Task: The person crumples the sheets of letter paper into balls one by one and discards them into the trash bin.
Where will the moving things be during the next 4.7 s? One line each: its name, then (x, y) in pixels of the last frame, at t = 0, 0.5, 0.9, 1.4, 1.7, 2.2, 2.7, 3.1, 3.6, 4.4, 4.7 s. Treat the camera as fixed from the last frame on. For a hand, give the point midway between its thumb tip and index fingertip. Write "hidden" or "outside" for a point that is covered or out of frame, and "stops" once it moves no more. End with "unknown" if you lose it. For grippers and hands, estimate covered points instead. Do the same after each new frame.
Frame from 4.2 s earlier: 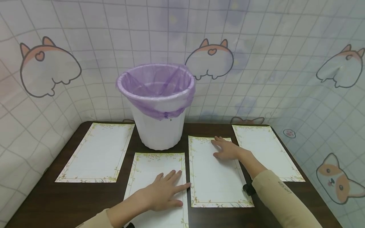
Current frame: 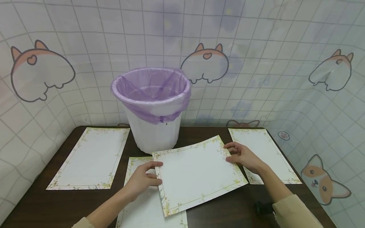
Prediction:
white letter paper with floral border: (197, 174) (194, 176) (195, 176) (193, 178) (191, 178) (191, 179) (190, 178) (191, 179) (191, 180) (193, 178) (194, 176)
left hand: (163, 170) (162, 170) (164, 169) (167, 168) (167, 168) (168, 167) (165, 161) (169, 166) (174, 165) (182, 164) (182, 161)
right hand: (223, 151) (222, 155) (216, 156) (205, 157) (202, 159) (198, 161) (196, 163) (196, 161) stops

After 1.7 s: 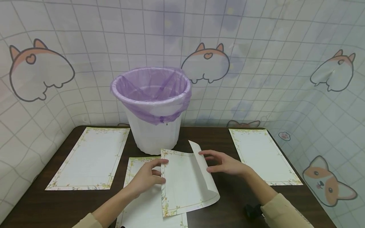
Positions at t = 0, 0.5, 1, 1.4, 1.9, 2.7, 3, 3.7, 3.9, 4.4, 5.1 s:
left hand: (167, 168) (168, 167) (165, 161) (169, 167) (175, 165) (182, 165) (182, 162) (180, 157) stops
right hand: (202, 159) (198, 162) (196, 164) (197, 162) (195, 163) (194, 162) (196, 161) (195, 157) (195, 158) (197, 168) (190, 171)

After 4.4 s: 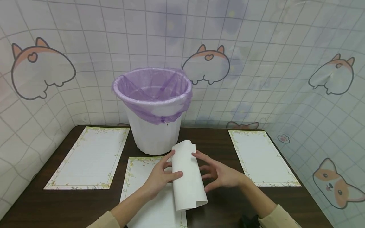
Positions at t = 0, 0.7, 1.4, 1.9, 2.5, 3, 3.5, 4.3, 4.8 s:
white letter paper with floral border: (188, 175) (187, 174) (187, 173) (189, 166) (189, 163) (189, 157) stops
right hand: (197, 168) (190, 171) (190, 171) (192, 165) (191, 162) (191, 160) (190, 161) stops

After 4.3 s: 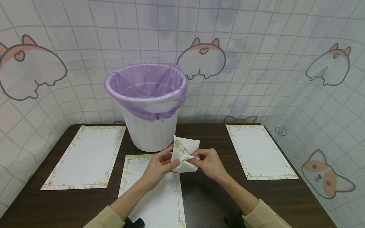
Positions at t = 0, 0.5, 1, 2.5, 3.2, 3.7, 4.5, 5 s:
white letter paper with floral border: (185, 155) (185, 156) (184, 158) (175, 158) (182, 156) (180, 158) (179, 153) (183, 152)
right hand: (188, 158) (187, 159) (187, 162) (182, 159) (179, 156) (179, 156) (181, 153) (183, 147)

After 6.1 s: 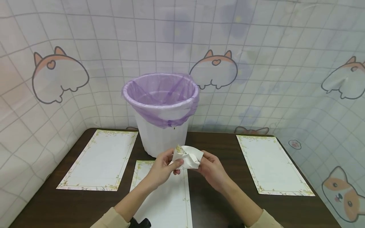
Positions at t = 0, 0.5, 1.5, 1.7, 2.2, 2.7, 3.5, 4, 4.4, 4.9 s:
left hand: (184, 157) (187, 160) (185, 160) (187, 157) (191, 158) (193, 158) (188, 155) (187, 153) (188, 152) (188, 150)

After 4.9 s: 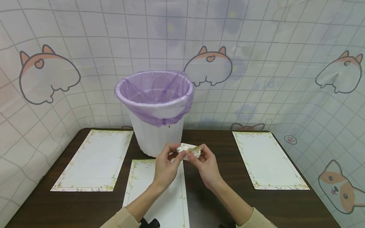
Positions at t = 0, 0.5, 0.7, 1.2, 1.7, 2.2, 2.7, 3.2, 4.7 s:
right hand: (190, 152) (186, 150) (185, 151) (185, 150) (186, 151) (191, 144) (187, 149) (188, 150) (191, 151)

